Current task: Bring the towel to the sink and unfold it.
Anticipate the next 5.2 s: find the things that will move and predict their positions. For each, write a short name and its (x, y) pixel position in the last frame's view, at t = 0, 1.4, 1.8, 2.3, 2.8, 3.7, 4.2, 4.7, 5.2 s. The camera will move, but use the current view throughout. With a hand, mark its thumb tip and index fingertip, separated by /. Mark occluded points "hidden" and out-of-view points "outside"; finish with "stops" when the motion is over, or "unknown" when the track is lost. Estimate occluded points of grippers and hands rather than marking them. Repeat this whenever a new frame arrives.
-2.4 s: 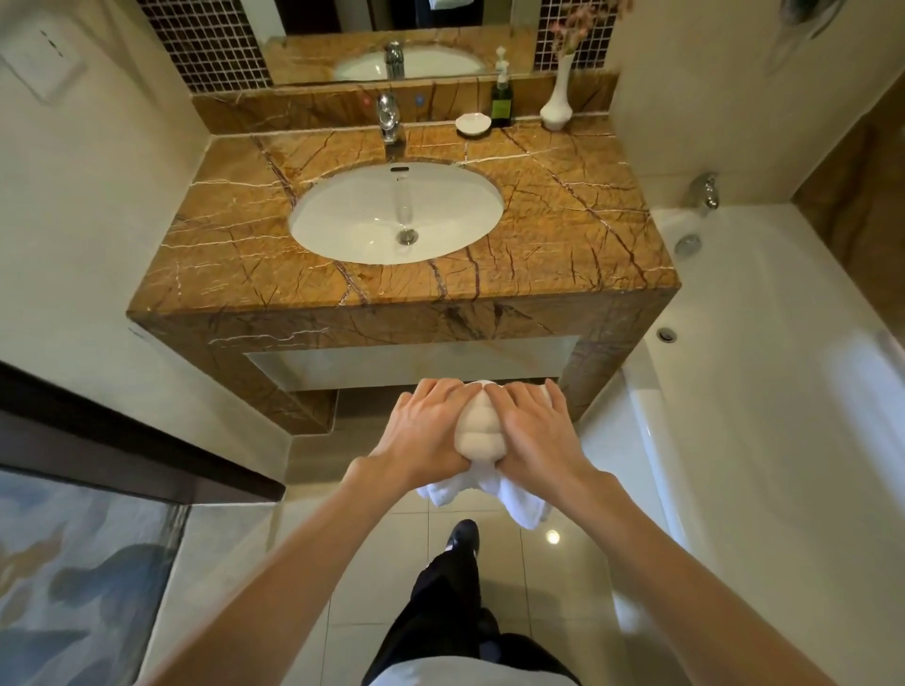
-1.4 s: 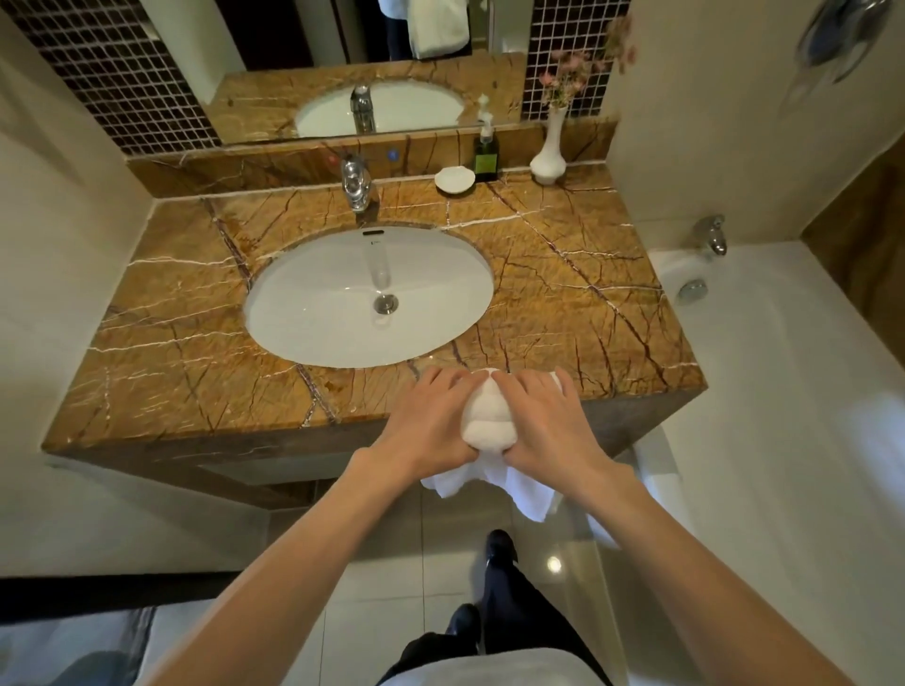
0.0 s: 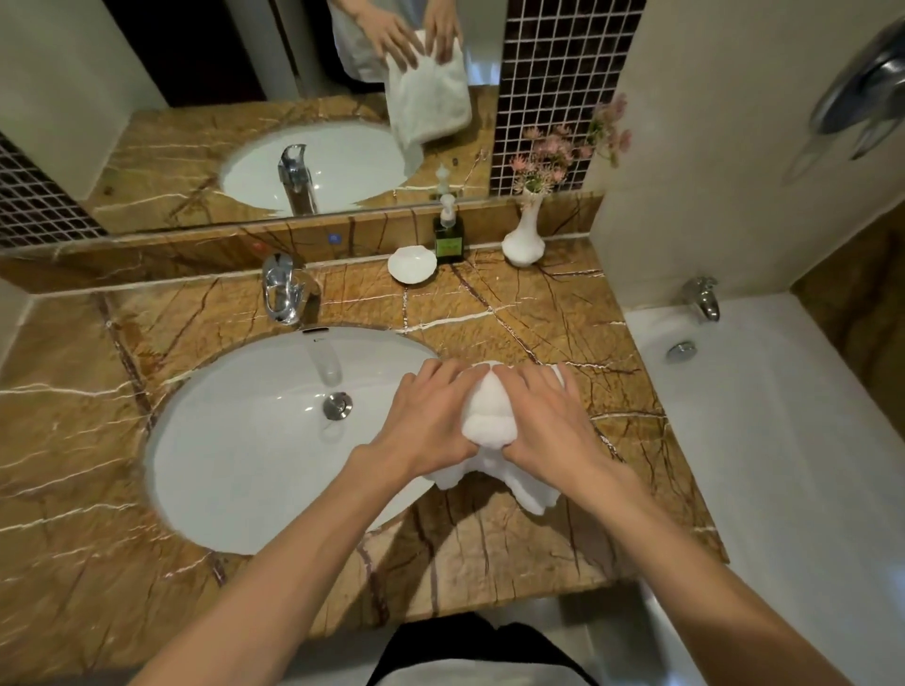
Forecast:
white hand towel: (489, 417) (540, 331) (554, 279) (542, 336) (550, 346) (544, 354) (538, 354) (558, 328) (441, 289)
white hand towel: (495, 467) (542, 376) hidden hidden hidden (543, 443) stops
left hand: (478, 443)/(483, 363) (537, 352)/(533, 285) (546, 321)/(545, 257) (523, 426)/(534, 358) (551, 385)/(538, 348) (540, 371)/(537, 333) (513, 329)/(494, 327) (544, 294)/(539, 277) (429, 251)/(376, 225)
right hand: (496, 439)/(495, 362) (545, 353)/(543, 288) (567, 322)/(564, 260) (574, 429)/(558, 356) (556, 408)/(561, 373) (558, 380)/(555, 352) (551, 338)/(545, 328) (538, 268)/(531, 264) (433, 256)/(422, 260)

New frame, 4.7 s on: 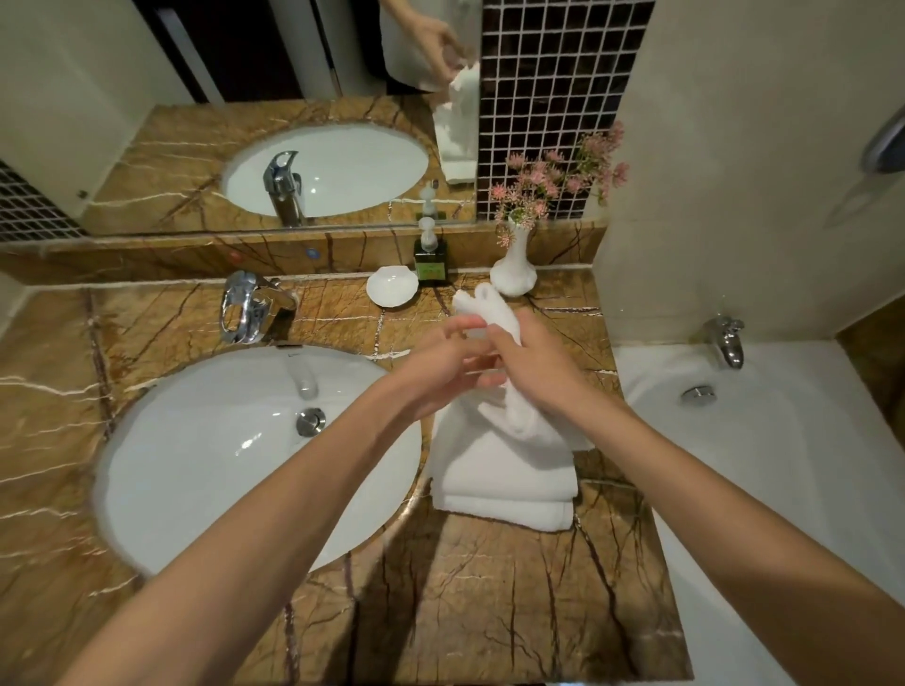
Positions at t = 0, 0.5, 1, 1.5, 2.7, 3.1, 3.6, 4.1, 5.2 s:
white hand towel: (512, 389) (364, 344) (143, 429) (20, 489) (143, 521) (148, 556) (130, 598) (184, 624) (149, 636)
left hand: (497, 350)/(495, 328) (343, 304)/(290, 269) (93, 377)/(118, 423) outside outside outside outside outside/(5, 583) outside
right hand: (492, 320)/(491, 312) (354, 308)/(350, 308) (106, 407)/(106, 394) (72, 471)/(27, 436) (297, 451)/(295, 449) (317, 504)/(326, 494) (345, 585)/(345, 556) (343, 680)/(344, 631) (138, 592)/(160, 563)

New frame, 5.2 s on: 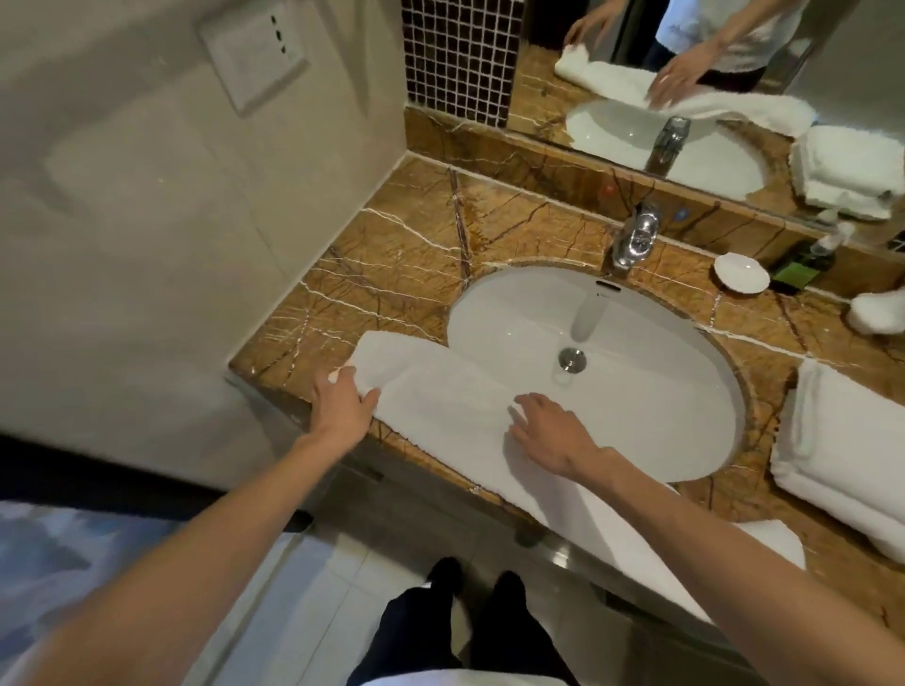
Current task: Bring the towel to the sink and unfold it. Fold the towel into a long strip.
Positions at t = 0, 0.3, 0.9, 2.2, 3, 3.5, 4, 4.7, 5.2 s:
white hand towel: (509, 460) (495, 450) (519, 444) (500, 450) (498, 442) (501, 432) (496, 431) (471, 428) (468, 431)
left hand: (375, 386)/(352, 367) (365, 385)/(347, 383) (358, 365)/(353, 364) (342, 350)/(344, 362) (340, 354)/(331, 344) (327, 341)/(327, 348) (328, 322)/(322, 337) (322, 329)/(310, 326) (320, 326)/(311, 324)
right hand: (514, 422)/(517, 409) (447, 371)/(466, 357) (457, 349)/(469, 346) (379, 324)/(382, 317) (378, 315)/(388, 317) (382, 296)/(389, 304) (396, 283)/(401, 275) (367, 295)/(380, 287) (374, 292)/(379, 297)

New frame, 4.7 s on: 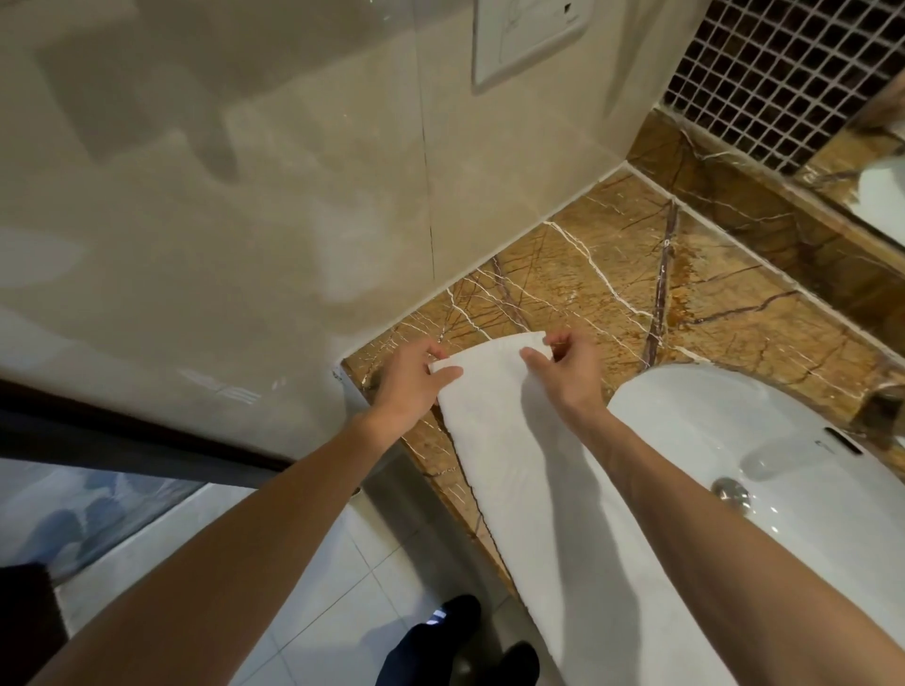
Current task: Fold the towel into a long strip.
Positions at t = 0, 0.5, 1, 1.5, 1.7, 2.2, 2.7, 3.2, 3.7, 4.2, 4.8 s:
white hand towel: (580, 545) (573, 545) (572, 531) (572, 552) (572, 552) (572, 552) (581, 579) (589, 587) (599, 590) (606, 594) (623, 635)
left hand: (459, 368)/(446, 359) (458, 365)/(447, 355) (450, 359)/(435, 343) (508, 413)/(492, 363) (506, 405)/(490, 356) (509, 429)/(494, 381) (557, 511)/(520, 465) (551, 567)/(520, 521) (575, 612)/(530, 559) (591, 630)/(550, 573) outside
right hand: (526, 347)/(545, 343) (534, 344)/(537, 352) (542, 339)/(546, 341) (505, 383)/(519, 343) (502, 378)/(517, 337) (593, 416)/(597, 396) (608, 517)/(621, 503) (639, 529)/(652, 551) (658, 565)/(671, 570) (691, 659)/(693, 647) outside

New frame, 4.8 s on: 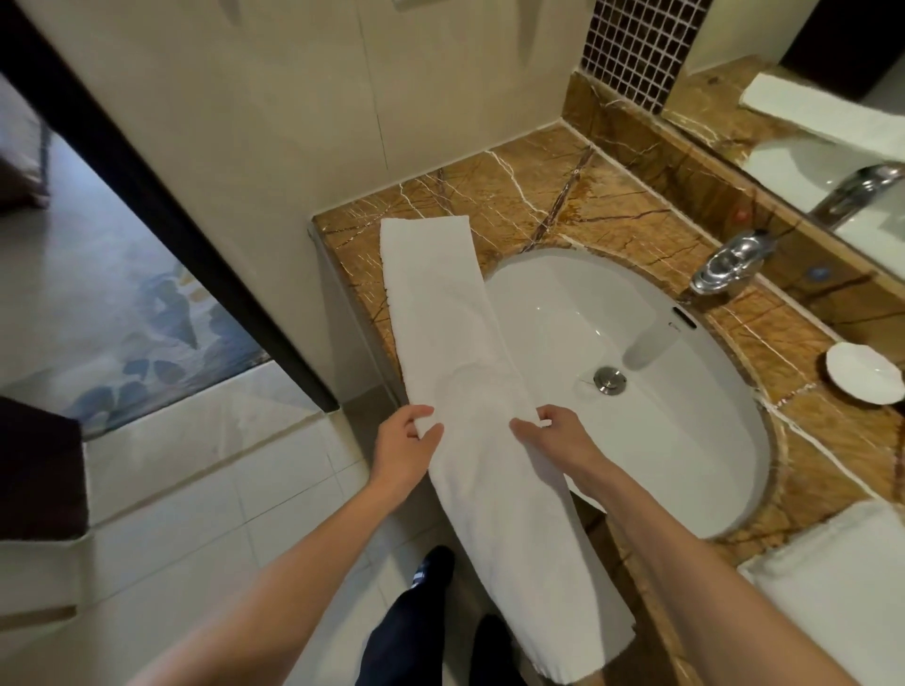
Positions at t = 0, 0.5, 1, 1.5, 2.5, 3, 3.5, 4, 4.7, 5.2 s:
white hand towel: (481, 431) (486, 451) (487, 464) (498, 475) (510, 479) (517, 486) (516, 489) (519, 501) (539, 505) (539, 505)
left hand: (440, 424)/(433, 412) (458, 486)/(425, 442) (471, 542)/(441, 511) (489, 586)/(454, 535) (586, 613)/(577, 549) (613, 679)/(605, 599) (563, 671)/(544, 599) outside/(557, 621) outside/(581, 619) (613, 676)/(599, 594)
right hand: (510, 424)/(519, 430) (532, 464)/(544, 440) (565, 518)/(577, 538) (602, 563)/(616, 532) (656, 631)/(663, 650) (676, 633)/(693, 655) (695, 645)/(688, 639) (704, 660)/(694, 623) (649, 652)/(645, 588) (640, 661)/(654, 589)

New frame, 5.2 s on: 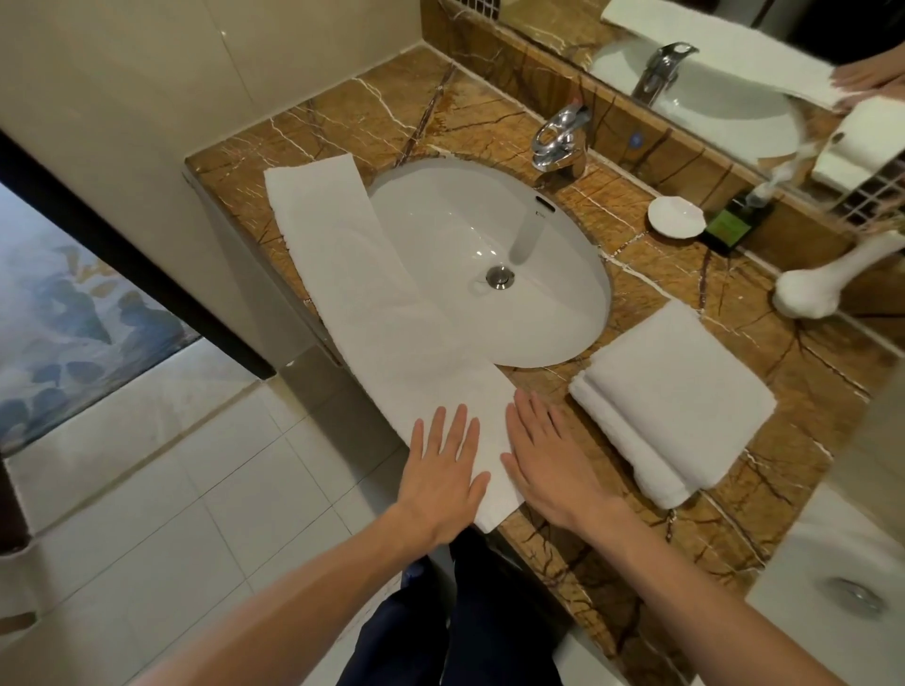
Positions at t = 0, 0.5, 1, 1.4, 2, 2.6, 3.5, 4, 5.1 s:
white hand towel: (682, 393) (668, 392) (691, 390) (749, 298) (734, 134) (494, 146) (409, 165) (397, 212) (334, 240)
left hand: (487, 465)/(474, 413) (646, 378)/(625, 346) (667, 370)/(659, 353) (693, 284)/(716, 273) (718, 77)/(701, 79) (451, 59)/(459, 15) (315, 59)/(405, 118) (357, 112)/(378, 101) (219, 113)/(246, 122)
right hand: (504, 447)/(513, 397) (697, 362)/(726, 322) (735, 366)/(746, 358) (813, 262)/(813, 260) (845, 15)/(851, 3) (555, 56)/outside (415, 81)/(403, 76) (392, 64)/(384, 124) (354, 86)/(354, 111)

